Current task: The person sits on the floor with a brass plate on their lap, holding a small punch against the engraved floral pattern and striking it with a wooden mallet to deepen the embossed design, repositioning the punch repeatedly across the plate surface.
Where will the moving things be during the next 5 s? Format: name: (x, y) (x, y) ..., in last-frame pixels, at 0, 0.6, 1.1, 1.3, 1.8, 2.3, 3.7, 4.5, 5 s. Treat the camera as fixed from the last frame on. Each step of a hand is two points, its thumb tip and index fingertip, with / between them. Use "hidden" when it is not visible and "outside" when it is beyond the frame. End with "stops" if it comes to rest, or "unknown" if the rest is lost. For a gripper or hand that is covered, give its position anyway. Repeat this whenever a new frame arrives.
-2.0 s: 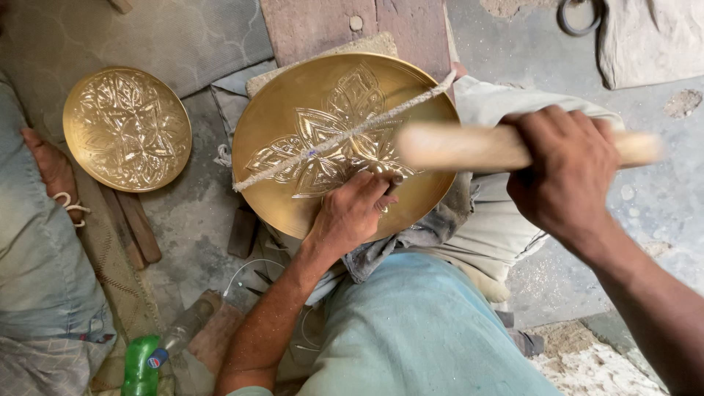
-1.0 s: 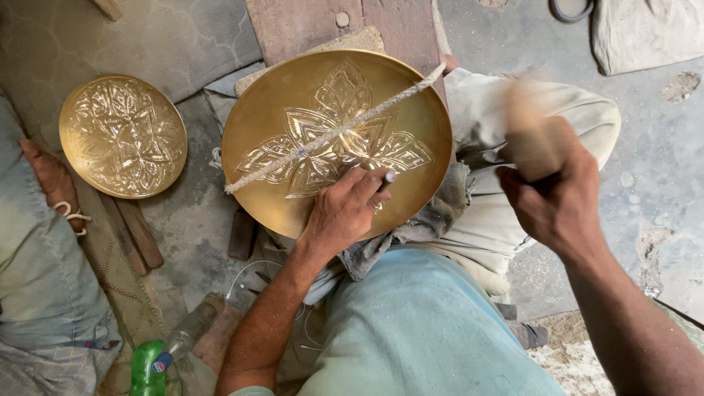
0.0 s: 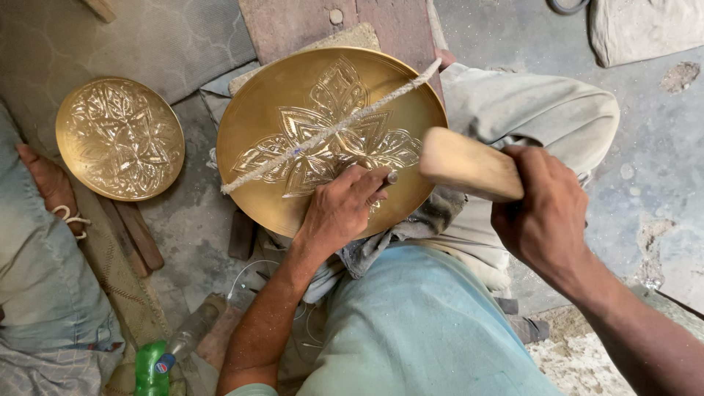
wooden mallet stick: (506, 176) (473, 145) (468, 126) (479, 111) (473, 108) (493, 143) (454, 114) (471, 138) (499, 148)
small metal punch: (388, 180) (351, 194) (357, 187) (359, 187) (360, 187) (364, 188) (366, 186) (368, 186) (369, 193)
left hand: (383, 193)/(388, 171) (370, 191)/(357, 190) (376, 190)/(365, 187) (376, 190)/(363, 183) (375, 191)/(363, 180) (376, 191)/(364, 183) (379, 193)/(367, 179) (377, 196)/(366, 179) (378, 196)/(366, 173)
right hand: (503, 188)/(503, 153) (499, 189)/(485, 109) (499, 138)/(463, 90) (483, 148)/(482, 83) (485, 144)/(484, 74) (514, 148)/(464, 112) (479, 141)/(454, 89) (512, 153)/(479, 100) (514, 153)/(472, 119)

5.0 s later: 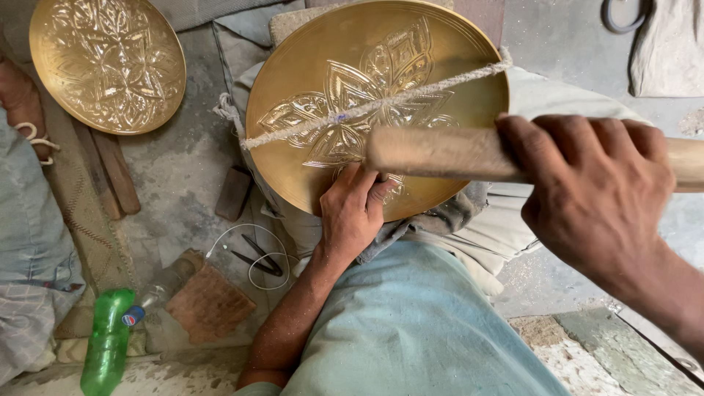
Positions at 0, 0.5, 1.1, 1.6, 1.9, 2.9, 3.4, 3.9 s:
wooden mallet stick: (539, 157) (513, 133) (510, 118) (513, 128) (554, 178) (465, 245) stops
small metal punch: (383, 176) (384, 168) (383, 169) (383, 169) (356, 173) (298, 145) (244, 160) (278, 192)
large engraved brass plate: (376, 111) (376, 111) (376, 111) (376, 111) (376, 111) (422, 103) stops
left hand: (391, 181)/(383, 154) (392, 179)/(383, 166) (391, 181)/(381, 167) (393, 182)/(384, 165) (374, 187)/(368, 169) (314, 138)/(301, 136) (259, 174)/(257, 172) (298, 190)/(290, 185)
right hand: (546, 165)/(515, 120) (536, 152)/(523, 98) (530, 153)/(542, 90) (524, 163)/(527, 108) (571, 196)/(571, 147) (501, 143)/(523, 130) (578, 158)/outside (564, 148)/(573, 137)

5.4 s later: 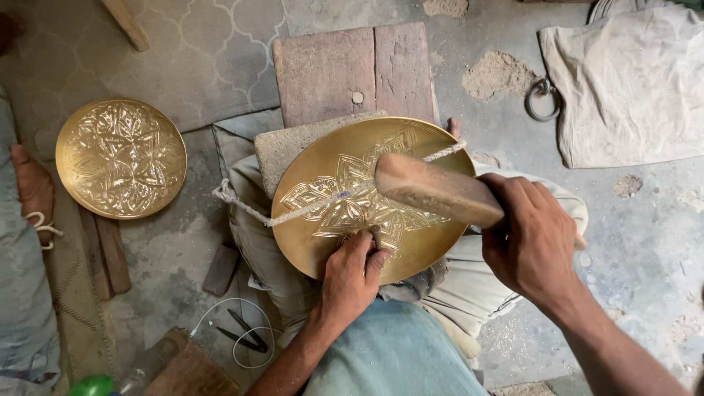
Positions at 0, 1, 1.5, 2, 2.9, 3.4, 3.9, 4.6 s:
wooden mallet stick: (479, 204) (503, 221) (516, 219) (488, 208) (504, 216) (519, 218) (509, 219) (498, 227)
left hand: (388, 250)/(374, 246) (388, 249)/(376, 237) (388, 248)/(376, 238) (386, 247)/(375, 234) (385, 249)/(373, 231) (386, 248)/(376, 233) stops
right hand: (493, 218)/(485, 179) (488, 216)/(466, 190) (498, 217)/(478, 193) (497, 212)/(478, 175) (491, 220)/(461, 189) (500, 220)/(470, 192) (499, 221)/(480, 197) (500, 225)/(485, 200)

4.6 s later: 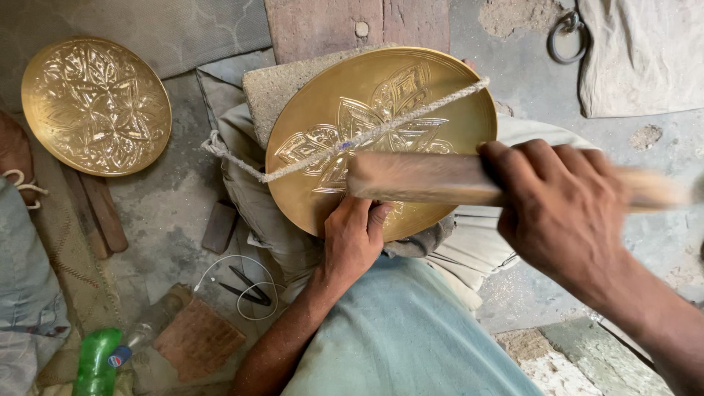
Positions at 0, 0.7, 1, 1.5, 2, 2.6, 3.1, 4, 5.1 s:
wooden mallet stick: (517, 183) (524, 175) (507, 132) (529, 171) (488, 165) (531, 177) (531, 180) (523, 186) (492, 163)
left hand: (389, 204)/(378, 195) (385, 206)/(373, 200) (388, 205)/(375, 194) (387, 203)/(374, 195) (388, 204)/(375, 193) (387, 204)/(374, 179) (387, 203)/(373, 189) (387, 205)/(374, 190) (379, 208)/(361, 193)
right hand: (513, 179)/(500, 152) (525, 177)/(508, 140) (500, 174)/(500, 125) (518, 168)/(490, 146) (518, 173)/(495, 142) (518, 174)/(494, 149) (515, 178)/(497, 150) (512, 181)/(498, 152) (486, 168)/(468, 138)

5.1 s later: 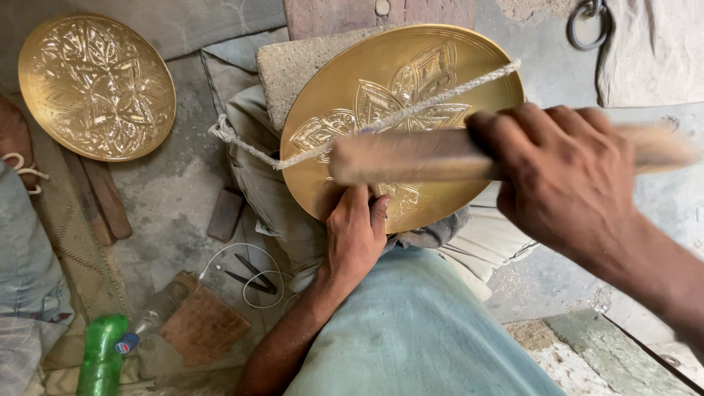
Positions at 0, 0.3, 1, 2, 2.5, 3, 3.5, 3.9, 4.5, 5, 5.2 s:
wooden mallet stick: (512, 153) (478, 149) (527, 173) (534, 168) (576, 156) (537, 188) (582, 170) (554, 132) (559, 155) stops
small metal punch: (374, 190) (372, 185) (373, 190) (381, 191) (293, 198) (340, 190) (419, 163) (421, 166) (423, 170) stops
left hand: (390, 198)/(371, 181) (389, 196)/(371, 183) (385, 199)/(369, 175) (393, 195)/(379, 183) (313, 198)/(301, 194) (361, 200)/(345, 183) (424, 184)/(416, 158) (425, 187)/(419, 160) (427, 190)/(423, 162) (427, 191)/(418, 167) (428, 190)/(418, 168)
right hand: (506, 157)/(487, 126) (509, 154)/(485, 136) (509, 164)/(498, 143) (502, 169)/(497, 148) (542, 184)/(571, 167) (511, 194)/(525, 187) (539, 202)/(567, 178) (555, 169)/(575, 135) (571, 170)/(565, 129) (565, 161)/(560, 129) (559, 156)/(555, 133)

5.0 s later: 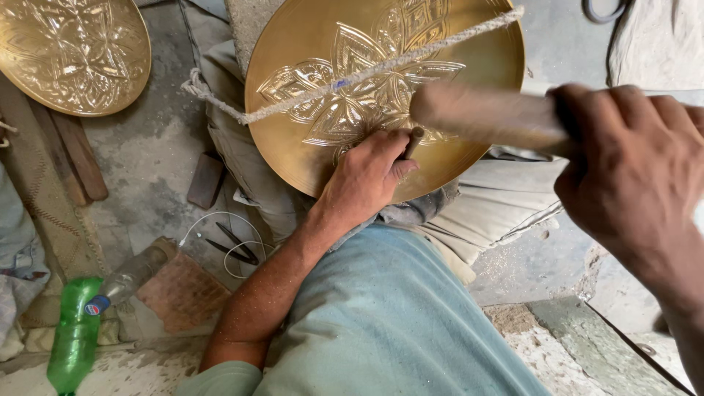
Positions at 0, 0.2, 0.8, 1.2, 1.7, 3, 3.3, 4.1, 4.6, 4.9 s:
wooden mallet stick: (552, 124) (555, 131) (548, 125) (568, 94) (555, 139) (544, 127) (542, 113) (535, 126) (537, 85) (520, 82)
small metal punch: (412, 143) (414, 147) (414, 145) (410, 147) (407, 150) (397, 154) (401, 149) (393, 153) (378, 151) (390, 148)
left hand: (418, 166)/(410, 140) (418, 166)/(409, 141) (417, 168)/(408, 142) (415, 169)/(404, 146) (415, 168)/(402, 144) (410, 166)/(398, 147) (409, 165)/(397, 148) (405, 167)/(392, 150) (397, 164)/(382, 145) (405, 161)/(390, 151)
right hand: (565, 140)/(563, 104) (560, 135)/(558, 110) (563, 135)/(559, 88) (579, 134)/(580, 87) (567, 136)/(559, 99) (550, 146)/(545, 99) (567, 134)/(559, 89) (548, 133)/(533, 99) (555, 128)/(558, 34) (558, 117)/(523, 39)

